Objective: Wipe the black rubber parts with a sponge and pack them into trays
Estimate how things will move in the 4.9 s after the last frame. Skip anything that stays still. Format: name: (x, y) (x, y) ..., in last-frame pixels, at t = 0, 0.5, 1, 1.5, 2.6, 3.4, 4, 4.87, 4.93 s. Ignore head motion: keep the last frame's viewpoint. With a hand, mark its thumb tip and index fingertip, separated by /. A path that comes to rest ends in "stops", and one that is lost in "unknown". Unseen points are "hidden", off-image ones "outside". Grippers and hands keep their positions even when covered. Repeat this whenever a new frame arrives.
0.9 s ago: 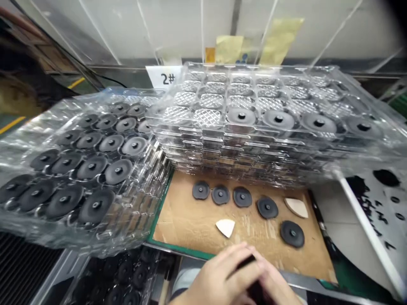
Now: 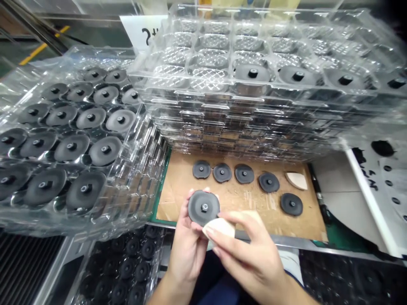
black rubber disc: (204, 208) (215, 213) (232, 213) (232, 208) (248, 218) (253, 218) (256, 218) (250, 215) (247, 221)
cream wedge sponge: (219, 228) (240, 233) (268, 190) (264, 226) (287, 234) (343, 275) (256, 226) (283, 237) (289, 251)
left hand: (201, 217)/(193, 193) (216, 223)/(203, 194) (237, 228)/(215, 194) (235, 218)/(218, 190) (257, 224)/(245, 200) unknown
right hand: (225, 225)/(212, 216) (238, 229)/(225, 218) (254, 211)/(241, 198) (263, 229)/(251, 216) (266, 229)/(250, 226) (322, 253)/(287, 249) (251, 225)/(244, 214) (270, 231)/(251, 212) (264, 233)/(247, 220)

